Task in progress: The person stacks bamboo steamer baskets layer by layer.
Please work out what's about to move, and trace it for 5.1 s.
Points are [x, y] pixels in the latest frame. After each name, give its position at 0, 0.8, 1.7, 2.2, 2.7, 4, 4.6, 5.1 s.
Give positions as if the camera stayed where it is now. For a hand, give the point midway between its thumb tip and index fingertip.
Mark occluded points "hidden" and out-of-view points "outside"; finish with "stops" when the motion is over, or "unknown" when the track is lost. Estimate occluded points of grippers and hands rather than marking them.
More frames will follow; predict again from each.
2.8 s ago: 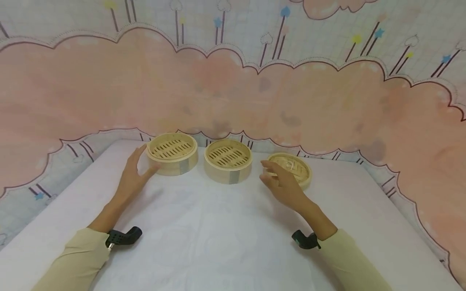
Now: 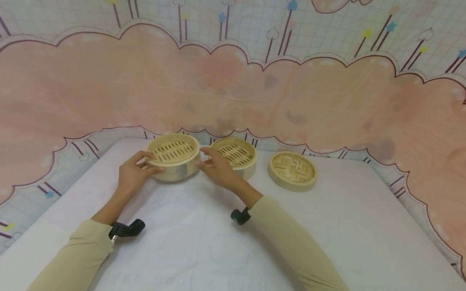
round bamboo steamer basket: [173, 156] [175, 164] [181, 173] [187, 180] [194, 188] [222, 199] [230, 202] [232, 202]
left hand: [154, 162] [151, 170] [153, 180] [158, 186] [164, 193] [192, 204] [200, 205] [203, 205]
right hand: [193, 155] [189, 164] [195, 179] [201, 188] [208, 196] [237, 209] [245, 212] [247, 214]

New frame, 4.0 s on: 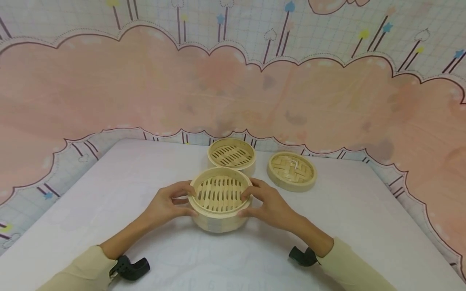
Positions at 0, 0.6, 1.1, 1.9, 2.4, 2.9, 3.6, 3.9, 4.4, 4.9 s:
round bamboo steamer basket: [221, 199] [229, 202] stops
left hand: [191, 204] [199, 206] stops
right hand: [236, 209] [244, 212] [246, 213] [244, 215] [244, 216] [244, 216] [245, 215] [246, 214] [251, 190] [256, 183]

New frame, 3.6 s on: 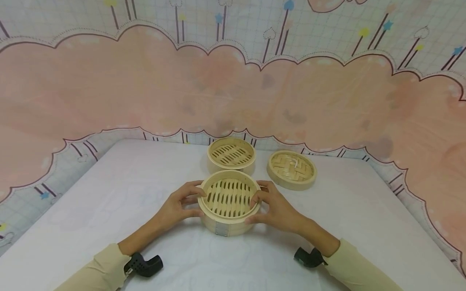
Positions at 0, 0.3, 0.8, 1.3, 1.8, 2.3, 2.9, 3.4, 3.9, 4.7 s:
round bamboo steamer basket: [232, 156] [232, 156] [232, 156] [232, 156] [232, 156] [232, 156] [231, 156] [231, 156] [230, 155] [236, 147]
right hand: [245, 215] [246, 214] [252, 190] [256, 183] [257, 170] [249, 161] [241, 165] [241, 165] [239, 164] [247, 155]

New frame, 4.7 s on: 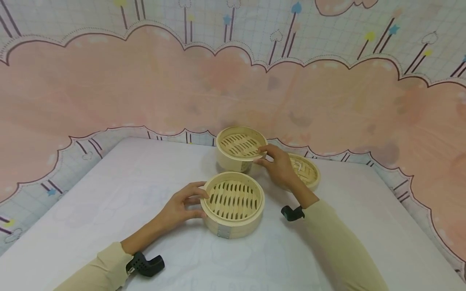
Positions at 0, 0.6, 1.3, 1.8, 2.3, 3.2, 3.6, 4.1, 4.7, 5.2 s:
round bamboo steamer basket: [242, 148] [245, 148] [245, 154] [245, 157] [244, 163] [239, 159] [238, 162] [236, 166] [234, 169] [233, 170]
right hand: [251, 156] [256, 156] [257, 160] [258, 163] [257, 167] [253, 165] [253, 169] [252, 173] stops

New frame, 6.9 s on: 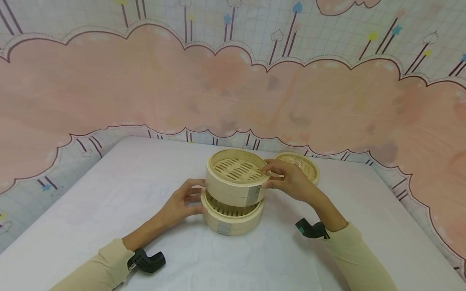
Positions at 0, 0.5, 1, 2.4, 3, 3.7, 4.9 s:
round bamboo steamer basket: [233, 216] [232, 218] [233, 222] [233, 222] stops
round bamboo steamer basket: [237, 176] [236, 179] [236, 182] [236, 182] [234, 185] stops

